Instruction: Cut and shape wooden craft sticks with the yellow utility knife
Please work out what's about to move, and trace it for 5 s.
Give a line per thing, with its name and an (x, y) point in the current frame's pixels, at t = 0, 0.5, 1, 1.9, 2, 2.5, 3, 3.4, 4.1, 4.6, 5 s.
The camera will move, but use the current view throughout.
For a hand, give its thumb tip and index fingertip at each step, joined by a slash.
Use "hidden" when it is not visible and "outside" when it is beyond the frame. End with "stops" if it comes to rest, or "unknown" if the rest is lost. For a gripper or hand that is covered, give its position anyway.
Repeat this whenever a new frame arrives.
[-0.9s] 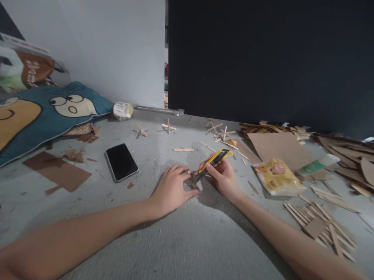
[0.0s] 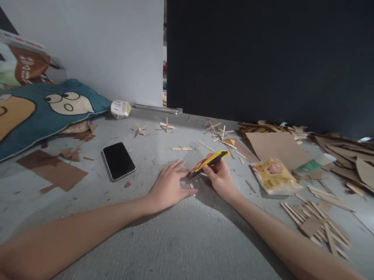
left hand: (196, 192)/(192, 172) (196, 192)/(193, 172) (196, 193)/(193, 172) (196, 192)/(193, 176) (195, 192)/(192, 176) (194, 191)/(193, 176) (193, 176)/(194, 178) (195, 173)/(190, 177) (194, 174)/(188, 178) (175, 172)/(181, 163) (171, 165)/(173, 158)
right hand: (203, 164)/(206, 160) (204, 164)/(207, 160) (204, 164)/(206, 160) (197, 167)/(199, 170) (195, 167)/(196, 173) (193, 168)/(195, 173) (192, 171)/(196, 172) (195, 149)/(201, 168) (192, 153)/(207, 168) (192, 150)/(206, 169) (197, 147)/(209, 166)

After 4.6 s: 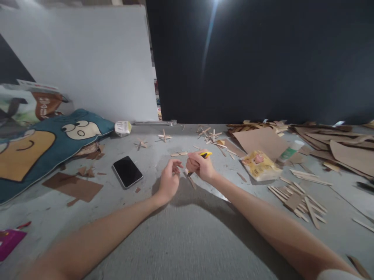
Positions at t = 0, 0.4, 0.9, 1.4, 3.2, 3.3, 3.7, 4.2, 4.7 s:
yellow and black utility knife: (199, 161) (201, 160) (207, 154) (201, 161) stops
left hand: (177, 174)/(181, 166) (173, 170)/(175, 163) (184, 173)/(184, 170) (194, 186)/(194, 172) (196, 184)/(193, 173) (196, 183)/(193, 176) (190, 185)/(193, 164) (177, 170)/(181, 161) (176, 171)/(180, 161)
right hand: (186, 153)/(201, 166) (190, 150)/(203, 164) (196, 145)/(210, 160) (194, 150)/(205, 162) (189, 154)/(203, 165) (189, 154)/(203, 165) (190, 155)/(204, 166) (193, 151)/(206, 163) (190, 153)/(204, 165)

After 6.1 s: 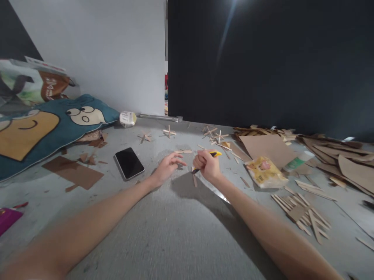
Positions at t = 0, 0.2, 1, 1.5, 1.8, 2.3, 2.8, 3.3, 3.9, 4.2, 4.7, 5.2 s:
yellow and black utility knife: (206, 161) (206, 161) (214, 156) (216, 157) (217, 156) (217, 155) (221, 152) (197, 161) (203, 153) (199, 158) (222, 151) (213, 157)
wooden craft stick: (195, 178) (195, 178) (192, 168) (191, 168) (191, 168) (192, 169) (191, 161) (184, 161) (187, 158) (184, 162) (186, 162) (196, 170)
left hand: (177, 168)/(184, 159) (177, 168)/(184, 158) (185, 165)/(187, 172) (194, 169)/(192, 178) (194, 169)/(192, 177) (194, 170)/(192, 179) (194, 168)/(194, 166) (188, 162)/(185, 162) (188, 160)/(185, 166) (188, 161)/(184, 168) (193, 166)/(189, 166) (197, 180)/(192, 188)
right hand: (197, 150)/(210, 163) (195, 150)/(208, 165) (207, 140)/(216, 161) (214, 136)/(219, 161) (218, 133)/(222, 156) (217, 136)/(225, 153) (218, 131)/(224, 152) (186, 162)/(184, 160) (191, 151)/(191, 153) (189, 161)/(195, 167) (206, 140)/(217, 158) (205, 143)/(215, 159)

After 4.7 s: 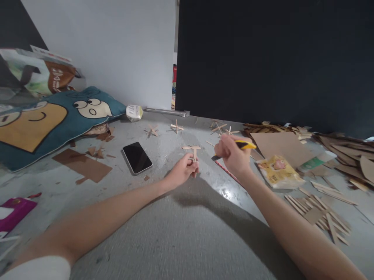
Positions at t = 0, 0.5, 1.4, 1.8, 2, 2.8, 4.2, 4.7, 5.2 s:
yellow and black utility knife: (236, 148) (225, 153) (220, 159) (219, 159) (218, 159) (218, 159) (216, 157) stops
wooden craft stick: (195, 158) (204, 166) (199, 169) (198, 170) (198, 169) (197, 170) (200, 169) stops
left hand: (201, 162)/(196, 162) (205, 176)/(200, 185) (202, 177)/(200, 175) (203, 180)/(201, 172) (203, 180)/(201, 172) (203, 180)/(200, 172) (195, 174)/(199, 165) (180, 162)/(184, 154) (180, 163)/(184, 155)
right hand: (219, 135)/(229, 154) (216, 138)/(226, 156) (216, 144)/(225, 161) (214, 144)/(222, 162) (213, 145)/(221, 162) (213, 145)/(222, 162) (205, 144)/(216, 159) stops

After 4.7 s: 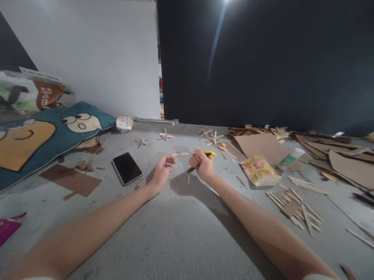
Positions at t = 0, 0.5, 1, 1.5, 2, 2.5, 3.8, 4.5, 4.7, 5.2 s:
yellow and black utility knife: (202, 161) (200, 162) (201, 161) (201, 160) (203, 160) (201, 160) (207, 172) (207, 179) (207, 179) (203, 181)
wooden craft stick: (189, 177) (189, 177) (189, 177) (189, 177) (189, 177) (189, 177) (183, 168) (183, 159) stops
left hand: (171, 170)/(173, 162) (170, 171)/(174, 163) (171, 172)/(175, 163) (171, 172)/(175, 163) (171, 172)/(175, 164) (170, 172)/(175, 164) (178, 170)/(176, 172) (183, 166)/(187, 169) stops
right hand: (192, 150)/(203, 164) (189, 150)/(201, 164) (191, 149)/(203, 162) (192, 148)/(204, 161) (193, 148)/(205, 163) (189, 153)/(197, 166) (196, 167)/(193, 165) (197, 172)/(190, 166) (197, 172)/(188, 166) (194, 174)/(184, 167)

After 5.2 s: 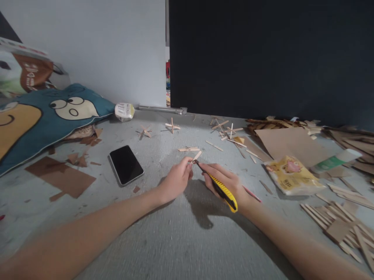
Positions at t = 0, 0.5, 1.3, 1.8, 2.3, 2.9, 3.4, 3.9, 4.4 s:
yellow and black utility knife: (220, 187) (215, 189) (226, 173) (225, 181) (232, 179) (224, 185) (225, 183) (225, 179) (226, 179)
right hand: (207, 176)/(195, 166) (202, 179)/(192, 167) (209, 164)/(201, 161) (208, 169)/(201, 166) (213, 166)/(204, 163) (207, 171)/(199, 167) (207, 168)/(201, 166) stops

